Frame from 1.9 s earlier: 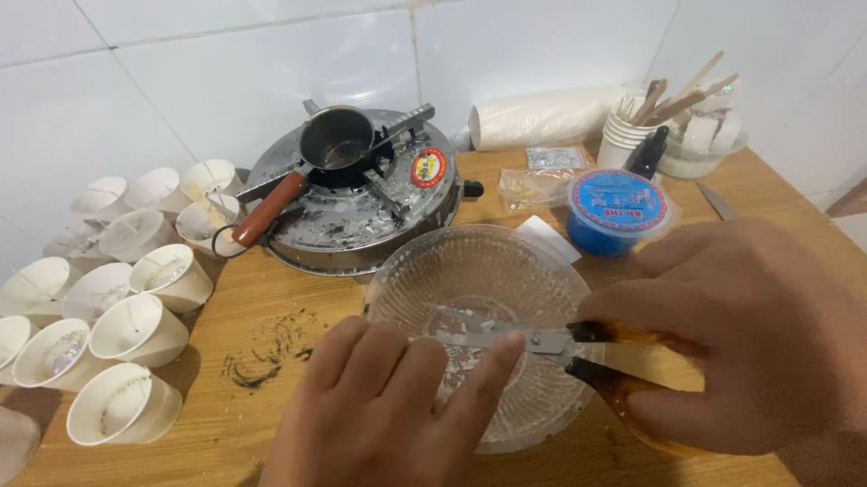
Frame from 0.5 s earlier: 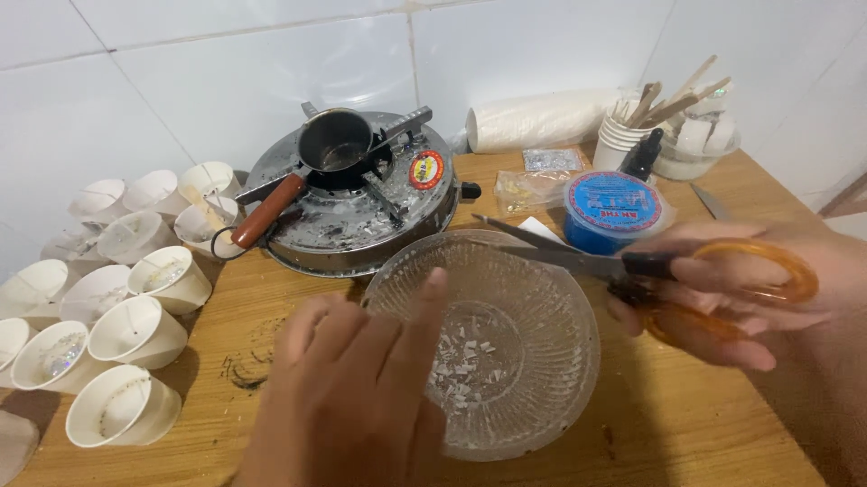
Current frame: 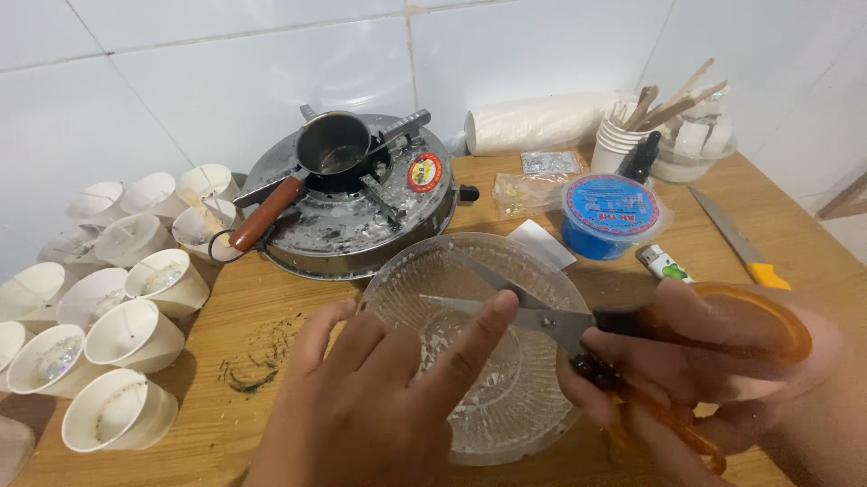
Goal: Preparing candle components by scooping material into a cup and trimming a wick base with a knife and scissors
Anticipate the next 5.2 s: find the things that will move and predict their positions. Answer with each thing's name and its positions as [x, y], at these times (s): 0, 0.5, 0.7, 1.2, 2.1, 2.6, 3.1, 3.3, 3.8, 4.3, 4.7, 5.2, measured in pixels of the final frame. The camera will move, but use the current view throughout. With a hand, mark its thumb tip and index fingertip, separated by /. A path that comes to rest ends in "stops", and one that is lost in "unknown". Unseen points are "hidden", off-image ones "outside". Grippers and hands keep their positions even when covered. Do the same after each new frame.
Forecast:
orange-handled scissors: [596, 338] [618, 317] [620, 306] [613, 348] [627, 315] [562, 348] [570, 325] [571, 307] [561, 349] [528, 345] [531, 319] [541, 286]
small white wax piece: hidden hidden hidden hidden [395, 424] [318, 452] [279, 452] [280, 462] [300, 444] [287, 460] [278, 466] [377, 485]
left hand: [420, 365]/[506, 297] [398, 380]/[444, 278] [405, 380]/[451, 274] [411, 362]/[498, 295] [401, 421]/[393, 243] [328, 428]/[457, 289] [302, 424]/[458, 277] [306, 434]/[468, 282] [315, 421]/[452, 273] [311, 433]/[461, 269] [302, 439]/[458, 261] [365, 480]/[457, 264]
right hand: [682, 297]/[668, 384] [734, 307]/[799, 308] [706, 303]/[742, 330] [663, 307]/[644, 421] [682, 381]/[607, 368] [587, 381]/[537, 372] [569, 363]/[561, 367] [567, 344]/[561, 345] [582, 371]/[547, 374] [575, 362]/[538, 334] [571, 337]/[543, 308] [581, 320]/[578, 299]

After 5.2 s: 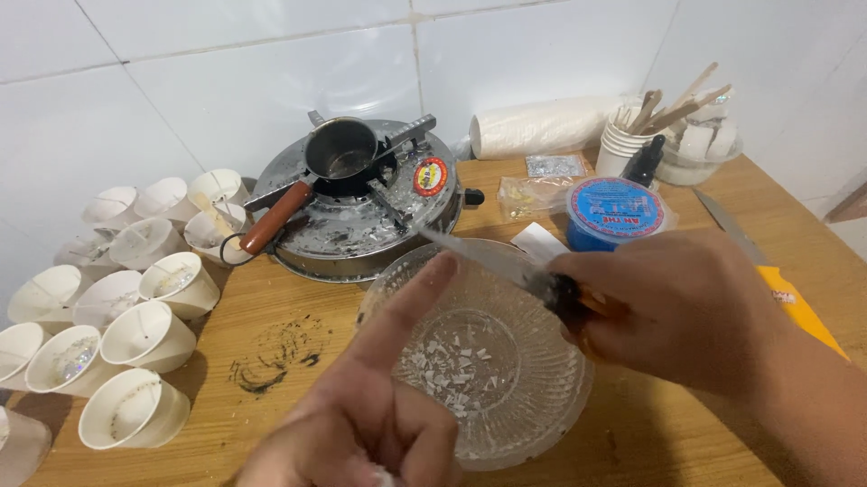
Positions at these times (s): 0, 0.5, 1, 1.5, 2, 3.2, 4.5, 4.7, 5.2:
orange-handled scissors: [545, 287] [540, 294] [548, 287] [546, 291] [555, 295] [527, 334] [525, 354] [530, 328] [533, 335]
small white wax piece: [383, 478] [399, 478] [399, 451] [430, 403] [457, 362] [447, 369] [424, 329] [424, 346] [418, 346]
left hand: [371, 472]/[461, 264] outside/[463, 272] [407, 436]/[373, 245] [452, 415]/[456, 339] [455, 365]/[388, 261] [433, 348]/[317, 232] [403, 322]/[317, 230] [407, 321]/[321, 231] [411, 318]/[305, 232]
right hand: [584, 320]/[581, 299] [576, 322]/[548, 293] [583, 322]/[568, 305] [589, 328]/[563, 301] [606, 324]/[583, 314] [557, 330]/[550, 310] [551, 339]/[540, 324] [560, 332]/[547, 318] [566, 332]/[546, 318]

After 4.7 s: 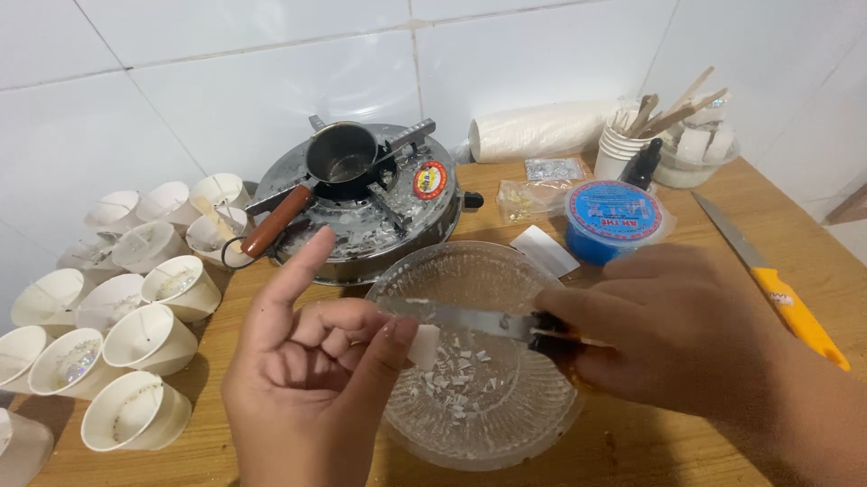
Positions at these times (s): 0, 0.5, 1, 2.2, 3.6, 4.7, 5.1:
orange-handled scissors: [528, 329] [531, 335] [552, 302] [580, 323] [605, 357] [593, 329] [625, 268]
small white wax piece: [423, 346] [417, 346] [421, 345] hidden hidden hidden [433, 332]
left hand: [406, 322]/[322, 233] [410, 319]/[306, 234] [419, 322]/[320, 244] [436, 371]/[454, 294] [472, 432]/[488, 346] [471, 394]/[376, 244] [425, 335]/[413, 277]
right hand: [558, 333]/[545, 319] [564, 332]/[544, 319] [585, 317]/[584, 302] [630, 342]/[558, 307] [697, 305]/[621, 439] [673, 271]/[608, 414] [679, 293]/[614, 314]

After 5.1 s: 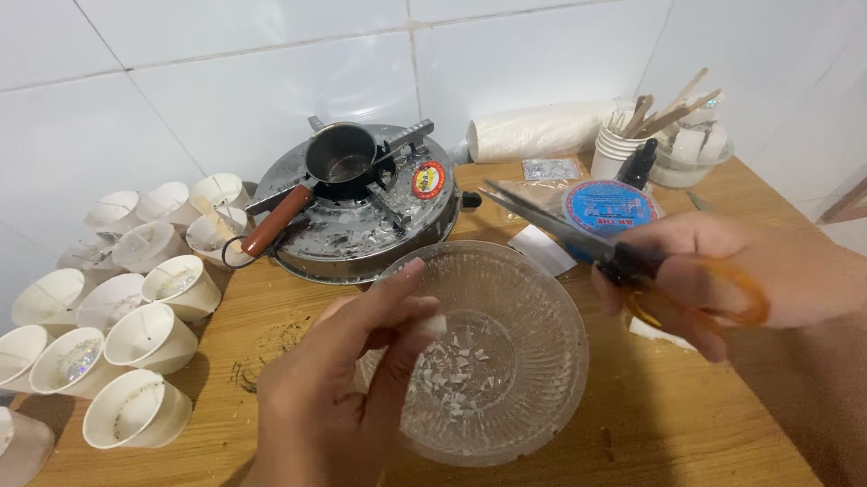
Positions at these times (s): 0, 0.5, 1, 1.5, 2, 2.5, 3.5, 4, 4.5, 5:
orange-handled scissors: [620, 262] [596, 287] [597, 307] [597, 307] [597, 307] [597, 307] [597, 307] hidden hidden hidden
yellow-handled knife: [698, 202] [698, 202] [698, 202] [766, 281] [767, 294] [779, 271] [635, 220] [460, 267] [395, 299] [391, 325]
small white wax piece: [432, 326] [419, 311] [426, 318] [425, 325] [412, 312] [412, 313] [411, 315] [429, 266] [440, 282] [432, 252]
left hand: [424, 330]/[412, 272] [381, 320]/[419, 290] [413, 326]/[397, 276] [422, 333]/[393, 282] [412, 320]/[384, 273] [410, 318]/[385, 275] [401, 322]/[411, 282] [424, 267]/[435, 265] [426, 289]/[443, 249] [423, 293]/[427, 240]
right hand: [674, 288]/[610, 310] [586, 330]/[622, 325] [626, 261]/[619, 277] [712, 252]/[771, 281] [724, 287]/[781, 308] [767, 248]/[771, 251] [677, 204]/[617, 193] [526, 263]/[499, 187] [508, 302]/[461, 236] [503, 317]/[447, 246]

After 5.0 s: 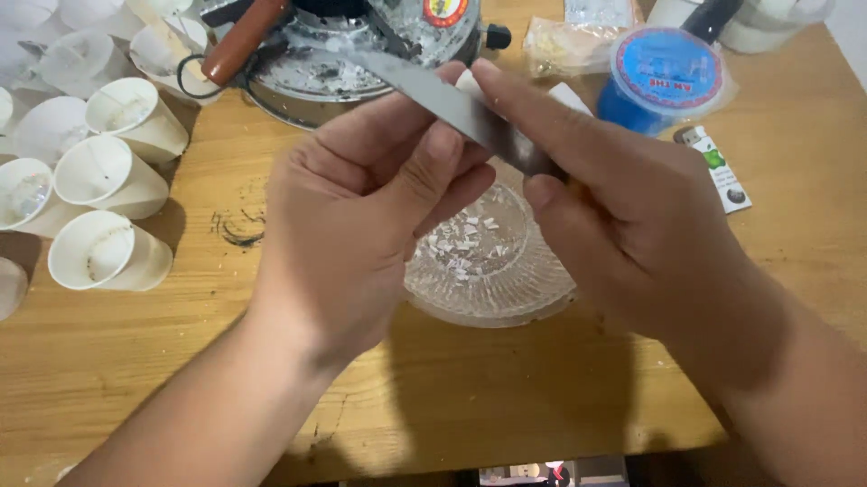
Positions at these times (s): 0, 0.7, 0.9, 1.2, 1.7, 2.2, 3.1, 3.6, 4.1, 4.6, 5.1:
yellow-handled knife: [488, 131] [490, 130] [496, 133] [490, 121] [477, 163] [482, 161] [477, 161] [487, 145] stops
small white wax piece: [467, 87] [463, 111] [466, 110] [456, 117] [428, 98] [456, 109] [455, 120] [470, 128] [458, 149] [454, 137] [449, 130]
left hand: [452, 142]/[460, 71] [449, 146]/[467, 96] [446, 145]/[470, 111] [449, 140]/[475, 115] [410, 110]/[457, 87] [439, 120]/[465, 80] [447, 138]/[470, 101] [469, 158]/[475, 134] [481, 170]/[491, 144] [472, 157]/[490, 123] [466, 151]/[483, 117]
right hand: [545, 182]/[490, 79] [541, 179]/[490, 86] [547, 185]/[506, 62] [547, 179]/[497, 72] [527, 201]/[473, 104] [531, 201]/[488, 94] [520, 194]/[479, 109] [528, 191]/[483, 98] [526, 185]/[497, 108] [531, 191]/[478, 104] [529, 194]/[474, 104]

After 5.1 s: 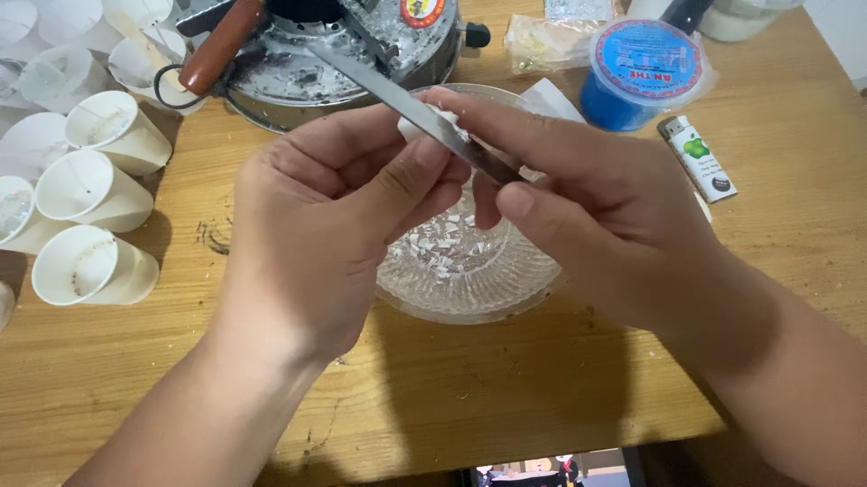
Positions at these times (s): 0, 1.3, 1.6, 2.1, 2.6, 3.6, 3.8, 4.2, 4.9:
small white wax piece: [420, 129] [431, 128] [424, 123] [425, 128] [430, 131] [433, 136] [430, 129] [438, 133] [432, 129]
left hand: [437, 149]/[454, 114] [444, 156]/[439, 121] [439, 151]/[436, 115] [436, 155]/[428, 129] [440, 157]/[430, 132] [458, 166]/[432, 135] [441, 157]/[428, 134] [448, 162]/[436, 124] [446, 159]/[432, 125]
right hand: [500, 189]/[443, 101] [516, 184]/[464, 105] [509, 186]/[449, 101] [510, 190]/[445, 103] [509, 184]/[450, 109] [506, 183]/[448, 108] [512, 184]/[462, 110] [523, 185]/[473, 105] [520, 185]/[465, 103]

